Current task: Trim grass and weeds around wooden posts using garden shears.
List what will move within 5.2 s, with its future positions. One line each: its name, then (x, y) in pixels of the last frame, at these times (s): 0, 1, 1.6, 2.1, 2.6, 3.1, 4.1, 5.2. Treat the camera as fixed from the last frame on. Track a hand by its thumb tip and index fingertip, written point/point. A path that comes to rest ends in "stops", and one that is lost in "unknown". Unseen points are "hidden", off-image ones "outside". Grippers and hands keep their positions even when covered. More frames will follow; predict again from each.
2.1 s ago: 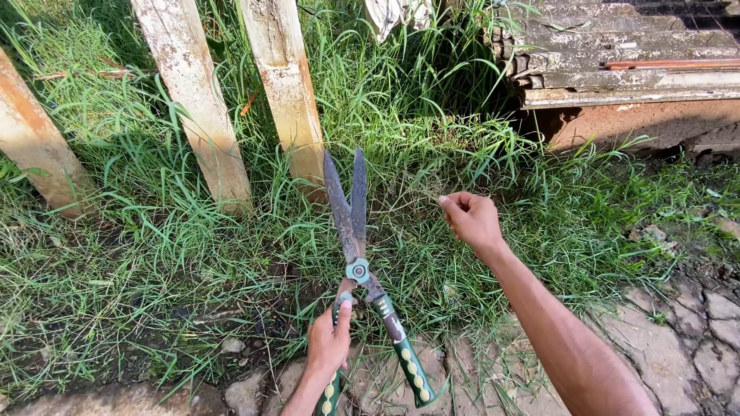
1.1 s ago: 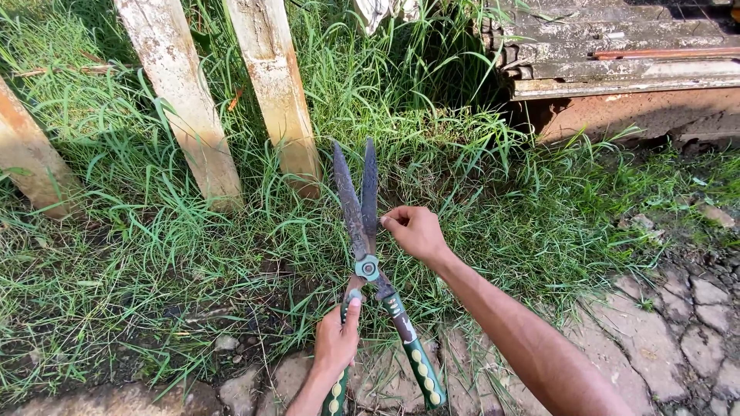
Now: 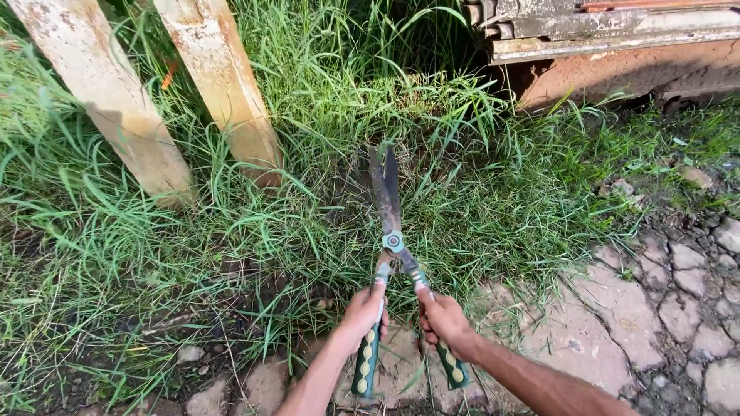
green-handled garden shears: (393, 242) (323, 272) (379, 258) (404, 285) (407, 307) (402, 278) (380, 276) (407, 259)
left hand: (381, 282)/(388, 304) (307, 317)/(311, 339) (357, 305)/(359, 325) (382, 325)/(382, 345) (388, 357)/(386, 353) (376, 316)/(378, 336) (360, 321)/(357, 341) (395, 301)/(401, 321)
right hand: (423, 291)/(421, 311) (351, 304)/(354, 327) (412, 300)/(411, 324) (437, 325)/(446, 348) (444, 342)/(453, 369) (436, 315)/(440, 339) (416, 312)/(419, 338) (425, 304)/(422, 323)

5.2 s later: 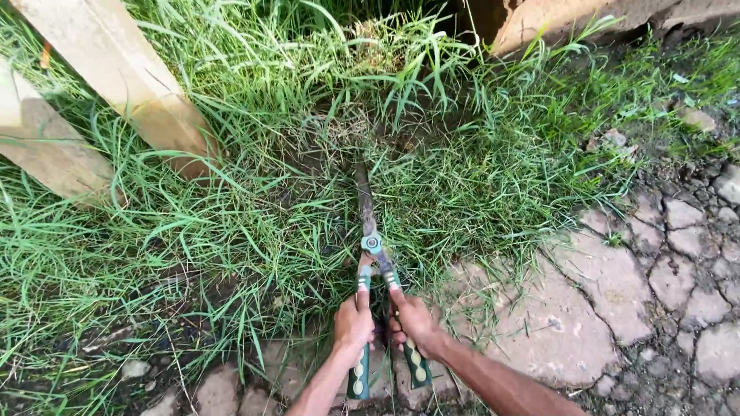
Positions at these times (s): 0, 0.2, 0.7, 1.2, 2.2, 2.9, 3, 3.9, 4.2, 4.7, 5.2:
green-handled garden shears: (372, 244) (371, 253) (376, 234) (352, 214) (336, 192) (343, 217) (340, 217) (331, 215) (316, 206) (303, 204) (291, 196)
left hand: (361, 290)/(370, 309) (360, 303)/(368, 321) (357, 278)/(361, 295) (346, 274)/(356, 286) (315, 270)/(330, 279) (320, 294)/(335, 289) (319, 293)/(334, 293) (309, 290)/(323, 292) (298, 284)/(312, 295) (288, 284)/(302, 293) (280, 279)/(297, 289)
right hand: (393, 292)/(390, 313) (393, 302)/(390, 324) (410, 276)/(416, 299) (380, 270)/(383, 293) (345, 61)/(356, 84) (293, 77)/(305, 102) (297, 81)/(303, 97) (297, 58)/(301, 74) (309, 66)/(317, 84) (375, 90)/(384, 96) (368, 105)/(378, 105)

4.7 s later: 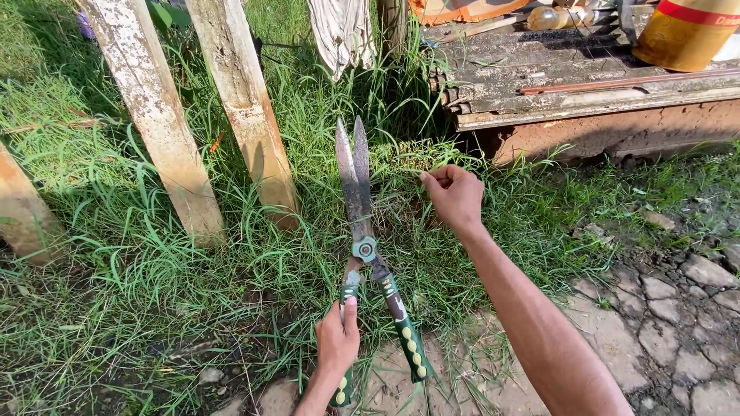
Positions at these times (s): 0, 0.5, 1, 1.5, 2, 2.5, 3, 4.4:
green-handled garden shears: (365, 250) (361, 241) (360, 227) (369, 235) (413, 283) (423, 304) (402, 285) (425, 300)
left hand: (351, 305)/(357, 319) (349, 296)/(356, 311) (350, 286)/(358, 293) (361, 288)/(372, 311) (394, 322)/(395, 347) (401, 336)/(399, 357) (402, 321)/(414, 341) (403, 332)/(404, 354)
right hand: (422, 176)/(426, 179) (418, 182)/(422, 184) (403, 197)/(405, 178) (393, 279)/(390, 303) (446, 319)/(446, 336) (456, 333)/(453, 346) (423, 320)/(419, 338) (457, 330)/(456, 347)

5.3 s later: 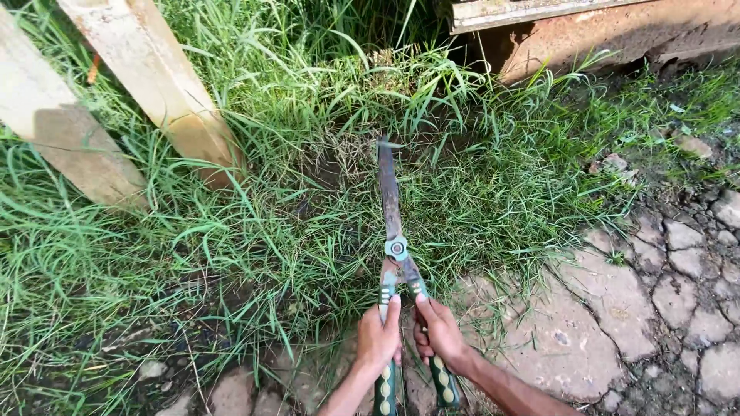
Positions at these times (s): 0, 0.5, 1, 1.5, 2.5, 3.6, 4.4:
green-handled garden shears: (397, 248) (380, 214) (349, 169) (333, 150) (308, 193) (313, 198) (319, 208)
left hand: (396, 301)/(401, 322) (361, 273)/(362, 289) (324, 214)/(340, 251) (300, 196)/(323, 234) (283, 240)/(316, 237) (288, 239)/(317, 271) (289, 250)/(320, 272)
right hand: (419, 299)/(419, 321) (407, 270)/(407, 299) (389, 194)/(390, 233) (348, 139)/(389, 100) (319, 128)/(318, 121) (308, 222)/(332, 180) (294, 224)/(334, 194)

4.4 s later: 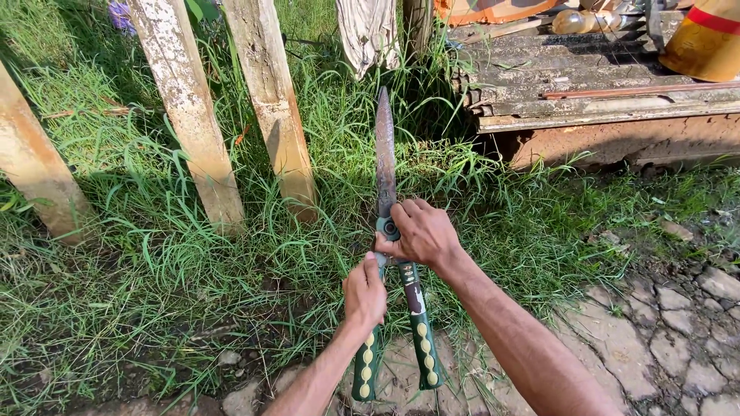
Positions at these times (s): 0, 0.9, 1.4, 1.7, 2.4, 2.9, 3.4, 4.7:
green-handled garden shears: (390, 229) (372, 208) (379, 244) (392, 287) (396, 300) (395, 311) (399, 307) (318, 220)
left hand: (369, 254)/(384, 276) (362, 236)/(381, 248) (377, 273)/(380, 287) (386, 322)/(392, 332) (375, 335)/(380, 348) (377, 347)/(382, 354) (384, 345)/(390, 362) (311, 276)/(307, 297)
right hand: (375, 236)/(401, 221) (397, 248)/(393, 278) (404, 276)/(407, 305) (420, 315)/(433, 342) (421, 327)/(426, 347) (419, 339)/(422, 358) (420, 339)/(422, 360) (347, 258)/(347, 284)

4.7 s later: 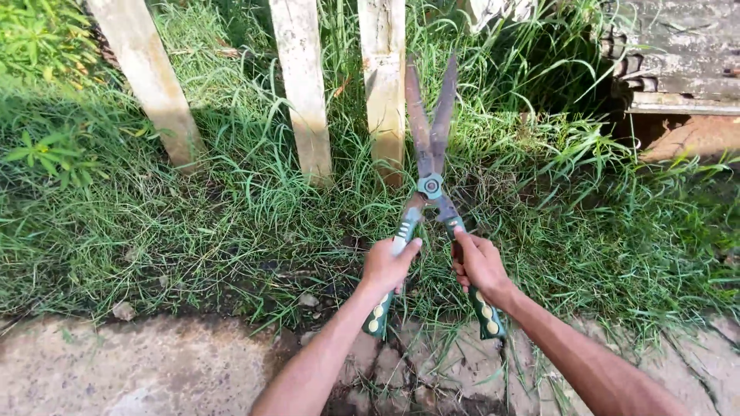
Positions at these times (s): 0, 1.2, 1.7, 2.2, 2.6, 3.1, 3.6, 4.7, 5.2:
green-handled garden shears: (431, 186) (342, 208) (369, 286) (383, 292) (370, 264) (368, 270) (382, 281) (369, 256) (381, 276)
left hand: (416, 241)/(409, 260) (312, 270)/(314, 273) (336, 336)/(334, 341) (356, 326)/(350, 342) (360, 304)/(368, 326) (355, 313)/(361, 334) (348, 311)/(342, 332) (360, 300)/(367, 320) (347, 302)/(343, 325)
right hand: (456, 229)/(452, 255) (367, 263)/(365, 276) (408, 329)/(407, 345) (416, 330)/(414, 346) (388, 305)/(383, 323) (382, 314)/(379, 333) (416, 316)/(417, 336) (387, 299)/(382, 317) (415, 308)/(416, 329)

